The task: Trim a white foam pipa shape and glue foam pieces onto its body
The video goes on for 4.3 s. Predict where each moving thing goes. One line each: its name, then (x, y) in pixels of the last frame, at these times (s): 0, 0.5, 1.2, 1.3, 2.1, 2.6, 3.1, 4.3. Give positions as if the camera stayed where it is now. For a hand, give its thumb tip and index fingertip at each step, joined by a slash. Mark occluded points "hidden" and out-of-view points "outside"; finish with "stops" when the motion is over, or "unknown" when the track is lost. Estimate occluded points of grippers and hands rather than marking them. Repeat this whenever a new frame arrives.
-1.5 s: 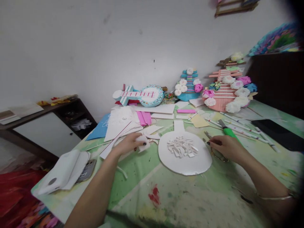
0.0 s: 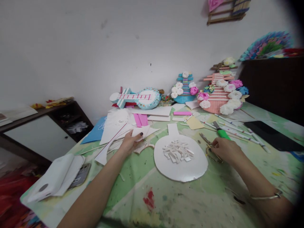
square white foam offcut: (141, 132) (144, 144) stops
left hand: (144, 134)/(141, 130) (142, 132)/(140, 126) (167, 135)/(162, 133) (169, 135)/(165, 133) (168, 144)/(172, 145) (168, 148)/(172, 148) (168, 148)/(172, 147) (163, 145)/(177, 140)

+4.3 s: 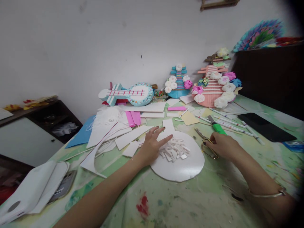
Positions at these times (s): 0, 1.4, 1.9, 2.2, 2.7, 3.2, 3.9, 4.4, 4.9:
gold-handled scissors: (207, 143) (208, 139) (188, 151) (185, 160) (186, 165) (184, 166) (186, 164) (190, 163) (186, 164)
small white foam piece: hidden hidden (161, 136) (170, 141) (172, 147) (172, 148) (170, 149) (168, 144) (170, 146)
left hand: (157, 144)/(171, 137) (141, 145)/(139, 146) (163, 139)/(160, 141) (171, 147)/(169, 150) (172, 151)/(170, 157) (172, 153)/(170, 159) (170, 150)/(170, 153) (167, 145)/(164, 143) (175, 148)/(170, 155)
right hand: (205, 142)/(212, 144) (207, 137)/(212, 137) (183, 155)/(193, 157) (177, 166)/(188, 170) (175, 164)/(178, 172) (175, 165)/(179, 175) (175, 159)/(180, 170) (177, 158)/(185, 171) (177, 163)/(183, 173)

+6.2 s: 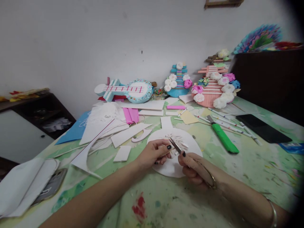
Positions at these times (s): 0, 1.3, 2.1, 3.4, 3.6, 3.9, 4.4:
gold-handled scissors: (189, 161) (186, 166) (192, 159) (185, 166) (184, 166) (183, 164) (186, 163)
small white foam piece: (172, 148) (174, 146) (160, 146) (172, 146) stops
left hand: (172, 146)/(171, 148) (177, 149)/(171, 154) (169, 150)/(163, 151) (172, 150)/(170, 157) (172, 149)/(169, 157) (174, 151)/(171, 160) (174, 149)/(172, 158)
right hand: (177, 154)/(185, 167) (173, 162)/(176, 174) (182, 148)/(186, 163) (173, 168)/(185, 176) (171, 165)/(182, 174) (172, 162)/(174, 175) (175, 161)/(182, 174)

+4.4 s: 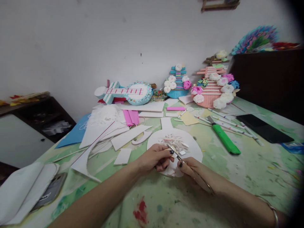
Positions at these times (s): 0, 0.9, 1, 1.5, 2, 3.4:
gold-handled scissors: (187, 166) (188, 160) (187, 161) (186, 161) (187, 162) (204, 141)
small white foam piece: (173, 148) (169, 141) (170, 141) (172, 144) (173, 144) hidden
left hand: (175, 151)/(173, 160) (168, 141)/(167, 140) (167, 141)/(165, 140) (178, 146)/(174, 147) (177, 146)/(171, 148) (163, 144)/(163, 145)
right hand: (176, 163)/(184, 177) (181, 148)/(179, 168) (181, 151)/(177, 169) (174, 159)/(176, 173) (175, 158)/(183, 171) (196, 142)/(200, 141)

